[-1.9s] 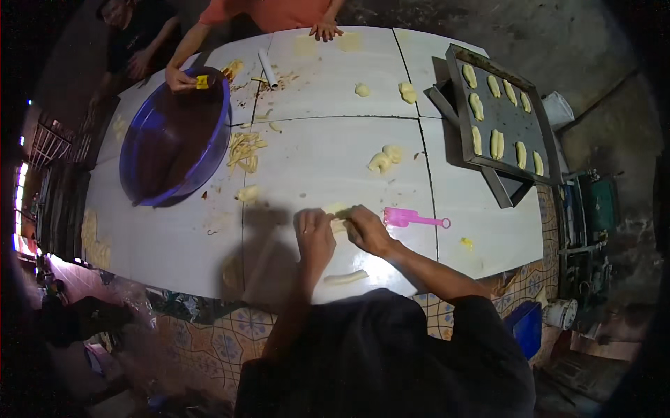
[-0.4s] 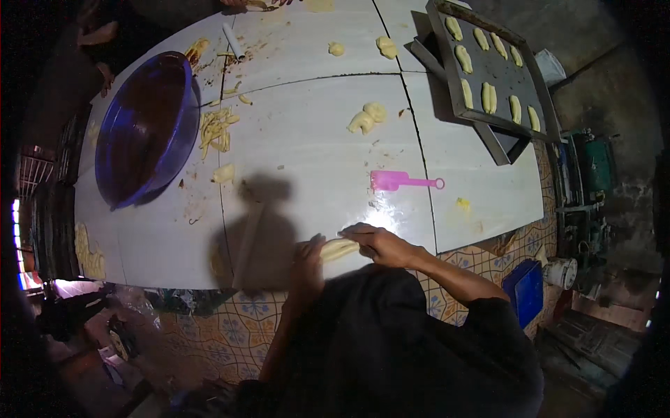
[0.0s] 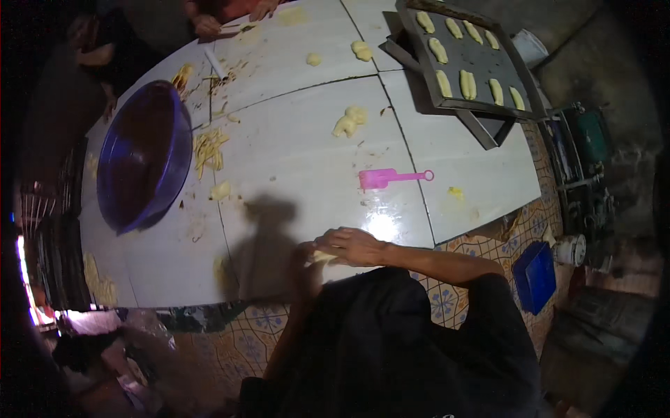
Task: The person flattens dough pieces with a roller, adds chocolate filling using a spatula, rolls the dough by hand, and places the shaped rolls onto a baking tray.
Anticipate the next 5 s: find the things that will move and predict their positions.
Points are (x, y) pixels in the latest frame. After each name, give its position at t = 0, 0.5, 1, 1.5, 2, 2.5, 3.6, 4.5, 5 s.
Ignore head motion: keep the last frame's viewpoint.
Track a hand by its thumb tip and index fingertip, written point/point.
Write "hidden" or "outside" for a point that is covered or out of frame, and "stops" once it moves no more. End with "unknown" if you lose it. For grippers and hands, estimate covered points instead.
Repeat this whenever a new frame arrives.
white pipe roller: (249, 256) (249, 256) (249, 256) (249, 256) (249, 256) (249, 256) hidden (315, 238) (308, 189)
pale dough piece: (326, 254) (430, 164) (457, 49) stops
pale dough roll: (327, 259) (422, 167) (453, 50) stops
left hand: (321, 257)/(312, 240) (320, 228)/(312, 218) (320, 234)/(315, 225) (325, 227)/(319, 217) (232, 283)/(225, 276) (221, 288)/(221, 281) (331, 246)/(308, 214) (303, 243)/(288, 224) (298, 188)/(283, 163)
right hand: (333, 263)/(314, 239) (432, 146)/(416, 148) (478, 63)/(481, 56) (436, 216)/(449, 196) (299, 260)/(287, 232) (248, 195)/(245, 179) (332, 239)/(321, 218) (335, 231)/(330, 214) (386, 168)/(384, 149)

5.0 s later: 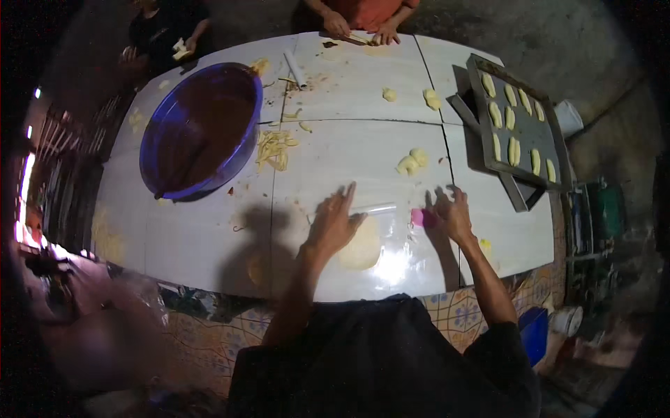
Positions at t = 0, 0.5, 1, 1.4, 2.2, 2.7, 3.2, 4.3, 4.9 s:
pink plastic spatula: (421, 217) (412, 211) (231, 138) (221, 155) (379, 241) (399, 256) (446, 222) stops
white pipe roller: (362, 211) (296, 255) (303, 267) (302, 268) (293, 250) (291, 254) (289, 259) (290, 243) (290, 243)
left hand: (352, 207)/(345, 182) (299, 266)/(298, 248) (316, 278)/(309, 259) (315, 280)/(309, 260) (296, 264)/(294, 244) (294, 263)/(291, 246) (299, 265)/(296, 250) (350, 239)/(351, 236) (344, 243)/(347, 238)
right hand: (431, 209)/(433, 191) (424, 210)/(423, 198) (231, 143)/(232, 139) (217, 161)/(215, 161) (374, 248)/(367, 233) (403, 259)/(401, 251) (295, 164)/(288, 158) (364, 246)/(359, 238) (368, 239)/(363, 231)

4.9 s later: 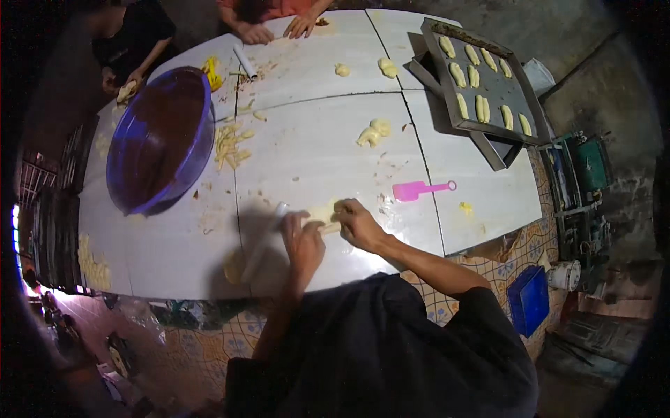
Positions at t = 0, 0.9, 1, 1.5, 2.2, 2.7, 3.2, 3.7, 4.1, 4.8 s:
white pipe roller: (264, 242) (264, 242) (264, 242) (264, 242) (264, 242) (264, 242) (264, 242) (333, 220) (329, 209) (275, 200)
pale dough piece: (326, 217) (326, 201) (328, 200) (342, 265) stops
pale dough piece: (234, 266) (234, 266) (234, 266) (234, 266) (242, 273) (331, 216) (325, 218) (332, 218) stops
left hand: (316, 228)/(318, 222) (318, 207)/(306, 178) (319, 210)/(312, 183) (303, 269)/(294, 250) (240, 282)/(235, 275) (326, 226)/(313, 205) (294, 237)/(265, 220) (307, 235)/(306, 220) (311, 206)/(295, 185) (275, 217)/(270, 196)
right hand: (341, 220)/(334, 212) (343, 192)/(342, 171) (339, 201)/(334, 181) (333, 208)/(334, 181) (248, 271)/(237, 261) (347, 222)/(342, 199) (349, 229)/(343, 209) (351, 219)/(348, 204) (333, 195)/(330, 181) (424, 194)/(422, 179)

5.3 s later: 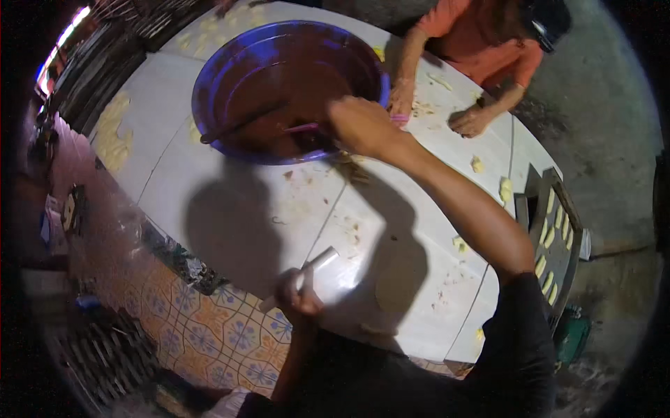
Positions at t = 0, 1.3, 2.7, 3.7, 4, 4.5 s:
pink plastic spatula: (330, 125) (407, 299) (468, 294) stops
pale dough piece: (396, 287) (396, 287) (396, 287) (391, 273) (390, 270) (386, 255)
left hand: (302, 282)/(304, 266) (296, 272)/(300, 255) (324, 270)/(326, 253) (376, 282)/(384, 271) (372, 284)/(372, 266) (375, 257)/(380, 229)
right hand: (334, 130)/(329, 123) (400, 306)/(404, 287) (394, 262)/(387, 250) (402, 279)/(400, 270) (395, 281)/(405, 262) (400, 261)/(404, 245)

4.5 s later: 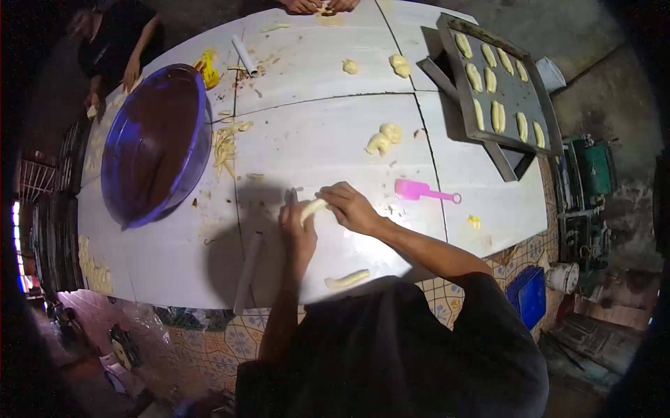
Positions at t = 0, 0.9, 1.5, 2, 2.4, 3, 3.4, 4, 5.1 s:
white pipe roller: (248, 272) (248, 272) (248, 272) (248, 272) (248, 272) (248, 272) (248, 272) (248, 272) (310, 257)
pale dough piece: (347, 279) (343, 265) (517, 72) (504, 87) stops
pale dough piece: (313, 208) (346, 260) (520, 73) (509, 87) stops
pale dough piece: (390, 133) (390, 133) (390, 133) (390, 133) (390, 133) (390, 133) (383, 134) (350, 221) (325, 243)
left hand: (310, 215)/(292, 191) (321, 267)/(320, 259) (311, 251)/(302, 238) (310, 242)/(302, 230) (287, 266)/(280, 253) (283, 275)/(277, 260) (278, 272)/(268, 260) (339, 231)/(335, 211) (279, 263)/(271, 250)
right hand: (327, 205)/(320, 189) (346, 269)/(333, 254) (511, 78)/(520, 75) (455, 236)/(470, 216) (395, 262)/(398, 241) (302, 268)/(297, 238) (374, 142)/(375, 129) (359, 213)/(349, 194) (342, 254)/(335, 232)

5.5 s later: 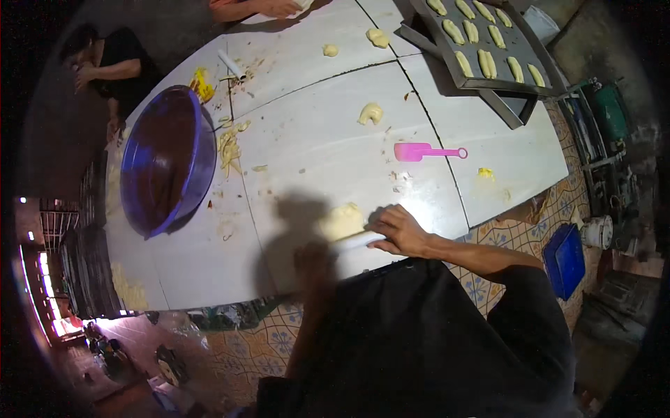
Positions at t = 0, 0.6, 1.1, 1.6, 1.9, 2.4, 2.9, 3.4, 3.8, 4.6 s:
pink plastic spatula: (426, 152) (419, 152) (250, 146) (195, 174) (180, 171) (250, 173) (362, 219) (424, 143) stops
white pipe roller: (351, 242) (331, 181) (262, 258) (260, 268) (255, 269) (260, 262) (256, 272) (259, 266) (255, 263) hidden
small yellow filling strip: (260, 168) (260, 168) (260, 168) (260, 168) (260, 168) (260, 168) (260, 168) (262, 169) (297, 197) hidden
left hand: (330, 254)/(320, 235) (315, 188)/(316, 159) (268, 262)/(253, 249) (272, 264)/(264, 256) (261, 267)/(254, 257) (265, 261)/(254, 251) (260, 264)/(246, 251) (266, 265)/(251, 252) (262, 258)/(246, 247) (315, 214)/(313, 208)
right hand: (370, 238)/(365, 221) (418, 152)/(420, 135) (277, 138)/(258, 138) (200, 173)/(200, 171) (189, 171)/(190, 173) (268, 159)/(254, 176) (379, 230)/(366, 212) (283, 169)/(279, 162) (307, 196)/(298, 191) (331, 218)/(324, 207)

